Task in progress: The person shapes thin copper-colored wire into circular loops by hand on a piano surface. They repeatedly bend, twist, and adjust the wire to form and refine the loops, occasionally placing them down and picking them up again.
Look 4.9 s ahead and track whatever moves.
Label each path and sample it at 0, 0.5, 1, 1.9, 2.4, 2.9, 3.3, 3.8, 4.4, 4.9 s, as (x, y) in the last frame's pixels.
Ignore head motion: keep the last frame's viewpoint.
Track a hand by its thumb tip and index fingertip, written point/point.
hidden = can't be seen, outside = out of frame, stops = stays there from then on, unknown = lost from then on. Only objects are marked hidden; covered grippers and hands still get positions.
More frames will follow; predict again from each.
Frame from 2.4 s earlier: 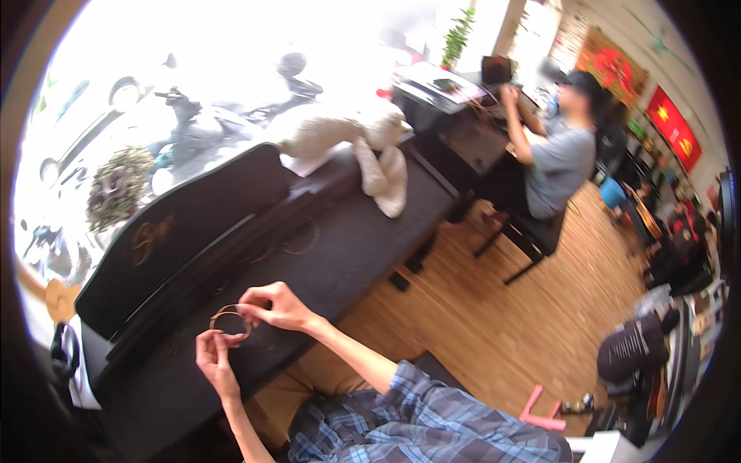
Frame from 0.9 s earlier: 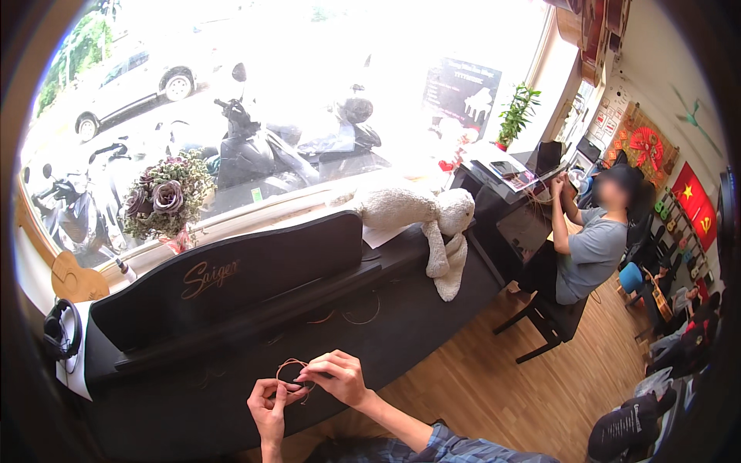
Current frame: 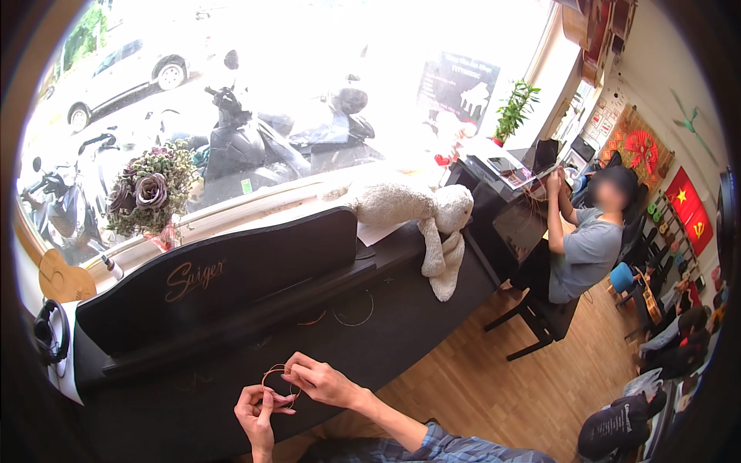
coiled copper wire loop: (280, 383) (283, 387) (263, 392) (263, 377) (273, 384) (279, 386) (283, 387) (288, 389) (290, 385) (284, 387)
left hand: (264, 389)/(270, 391) (260, 394)/(264, 396) (237, 396)/(242, 396) (259, 398)/(248, 371) (245, 392)/(261, 382) (256, 389)/(263, 383) (264, 393)/(267, 385) (270, 403)/(276, 393) (264, 392)/(273, 390) (258, 394)/(267, 385)
right hand: (288, 377)/(293, 376) (296, 379)/(281, 377) (288, 382)/(280, 367) (304, 361)/(307, 353) (303, 366)/(300, 356) (299, 394)/(291, 386) (294, 392)/(295, 386) (295, 390)/(313, 389) (300, 392)/(296, 375) (298, 405)/(286, 370)

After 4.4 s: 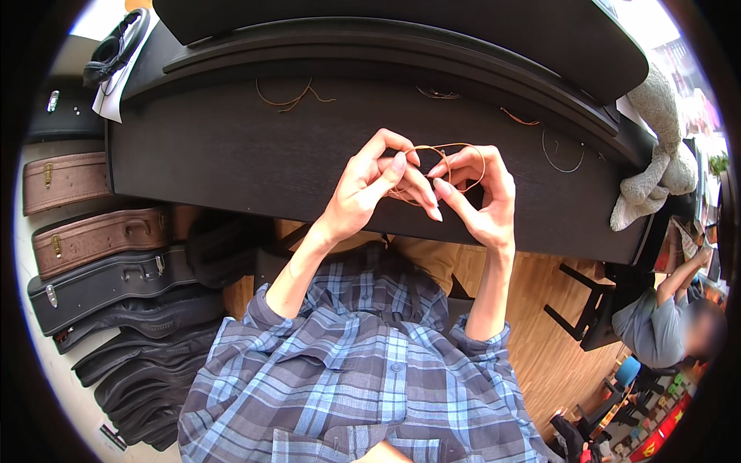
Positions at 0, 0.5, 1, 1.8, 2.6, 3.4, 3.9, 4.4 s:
coiled copper wire loop: (438, 169) (428, 167) (432, 170) (422, 177) (410, 186) (429, 157) (397, 117) (408, 131)
left hand: (400, 156)/(412, 161) (390, 153)/(408, 150) (403, 168)/(404, 137) (404, 159)/(412, 149) (401, 159)/(403, 138) (401, 174)/(392, 121) (369, 142)/(346, 119) (375, 149)/(370, 120)
right hand: (438, 184)/(454, 163) (421, 198)/(450, 148) (530, 164)/(524, 156) (496, 162)/(491, 168) (445, 173)/(449, 164) (483, 157)/(475, 160) (496, 151)/(500, 126) (454, 163)/(460, 162)

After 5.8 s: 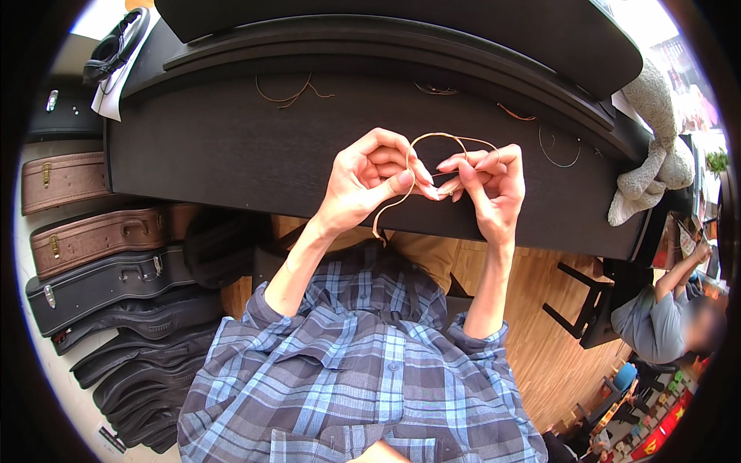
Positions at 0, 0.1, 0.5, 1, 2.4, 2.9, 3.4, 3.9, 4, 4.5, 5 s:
coiled copper wire loop: (441, 160) (442, 159) (438, 168) (420, 170) (396, 169) (391, 180) (409, 173) (450, 149) (450, 152) (425, 137) (429, 134)
left hand: (411, 177)/(411, 153) (410, 174)/(410, 150) (404, 167)/(395, 143) (386, 160)/(372, 116) (369, 150)/(351, 130) (370, 157)/(357, 135) (398, 164)/(386, 145) (423, 174)/(426, 149) (422, 180)/(427, 160) (394, 154)/(396, 140) (405, 157)/(403, 145)
right hand: (463, 164)/(480, 154) (460, 169)/(479, 139) (444, 201)/(486, 129) (519, 153)/(504, 150) (521, 178)/(541, 187) (481, 163)/(485, 155) (425, 188)/(434, 185) (468, 165)/(481, 153) (465, 170)/(487, 139) (442, 199)/(465, 170) (458, 177)/(480, 164)

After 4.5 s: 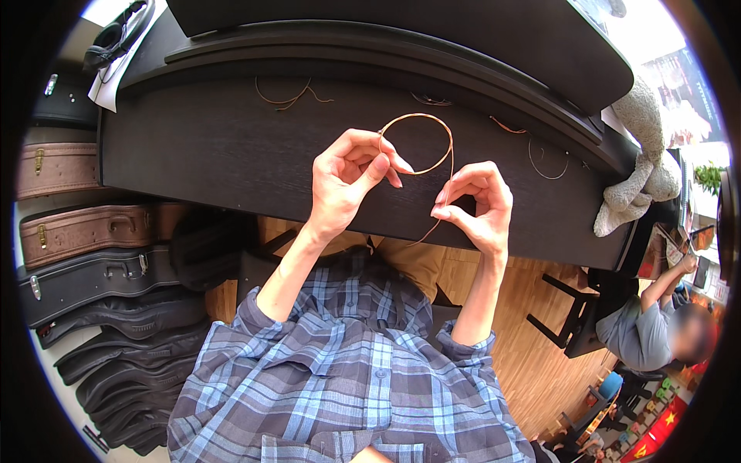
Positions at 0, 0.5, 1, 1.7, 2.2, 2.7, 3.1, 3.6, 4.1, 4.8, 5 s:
coiled copper wire loop: (418, 146) (422, 143) (416, 140) (439, 169) (439, 175) (441, 177) (423, 184) stops
left hand: (388, 161)/(389, 148) (398, 164)/(397, 153) (381, 149)/(384, 139) (407, 181)/(409, 166) (411, 192)/(411, 181) (416, 196)/(416, 185) (427, 215)/(415, 182) (421, 196)/(413, 164) (419, 194)/(409, 165) (419, 196)/(407, 170) (420, 196)/(406, 170)
right hand: (432, 208)/(456, 180) (449, 186)/(470, 174) (466, 176)/(468, 164) (435, 196)/(452, 183) (437, 195)/(457, 171) (437, 191)/(461, 171) (427, 193)/(444, 172) (433, 189)/(448, 163) (435, 191)/(446, 160) (436, 193)/(449, 166) (436, 193)/(450, 168)

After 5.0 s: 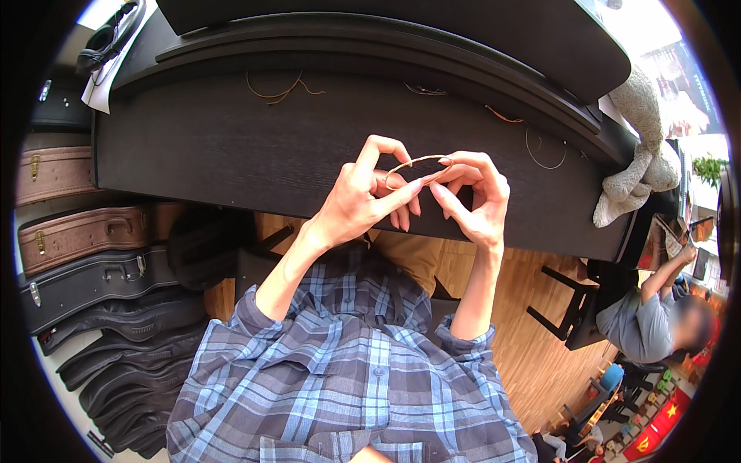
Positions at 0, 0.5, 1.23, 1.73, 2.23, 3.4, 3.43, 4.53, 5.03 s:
coiled copper wire loop: (419, 170) (421, 169) (431, 180) (422, 182) (419, 183) (433, 168) (434, 168) (419, 164) (413, 139)
left hand: (415, 187)/(400, 162) (415, 185)/(399, 160) (421, 190)/(413, 166) (417, 204)/(401, 172) (415, 202)/(402, 171) (409, 173)/(408, 189) (408, 172)/(409, 190) (372, 151)/(386, 182) (362, 131)/(377, 154)
right hand: (432, 185)/(445, 158) (434, 184)/(448, 159) (432, 182)/(451, 168) (431, 201)/(448, 182) (428, 209)/(440, 179) (446, 179)/(457, 162) (449, 177)/(458, 160) (491, 152)/(495, 131) (481, 151)/(480, 135)

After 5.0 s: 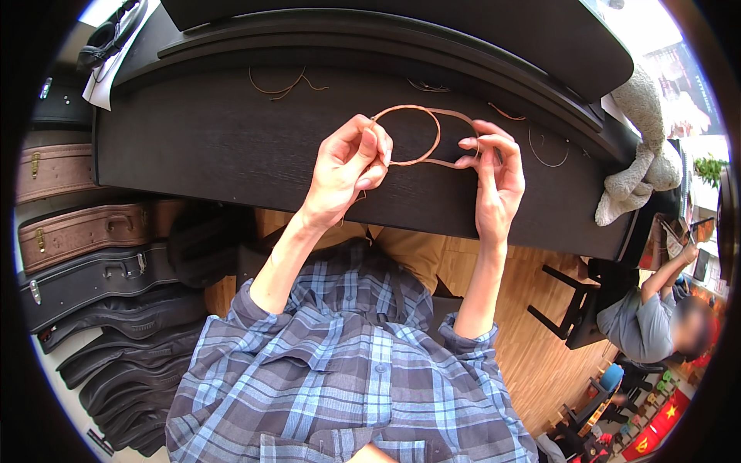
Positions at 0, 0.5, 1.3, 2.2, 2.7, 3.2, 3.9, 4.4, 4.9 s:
coiled copper wire loop: (417, 135) (437, 145) (437, 148) (437, 151) (430, 153) (442, 140) (451, 147) (408, 141) (400, 127)
left hand: (365, 127)/(380, 151) (390, 147)/(402, 169) (396, 164)/(401, 178) (384, 150)/(394, 164) (384, 152)/(390, 164) (388, 153)/(396, 162) (404, 170)/(405, 176) (354, 134)/(361, 160) (333, 132)/(352, 122)
right hand: (484, 148)/(483, 132) (458, 162)/(456, 160) (510, 154)/(498, 154) (523, 152)/(510, 149) (505, 149)/(489, 144) (439, 186)/(439, 162) (507, 157)/(491, 162) (534, 166)/(519, 171) (495, 164)/(491, 163)

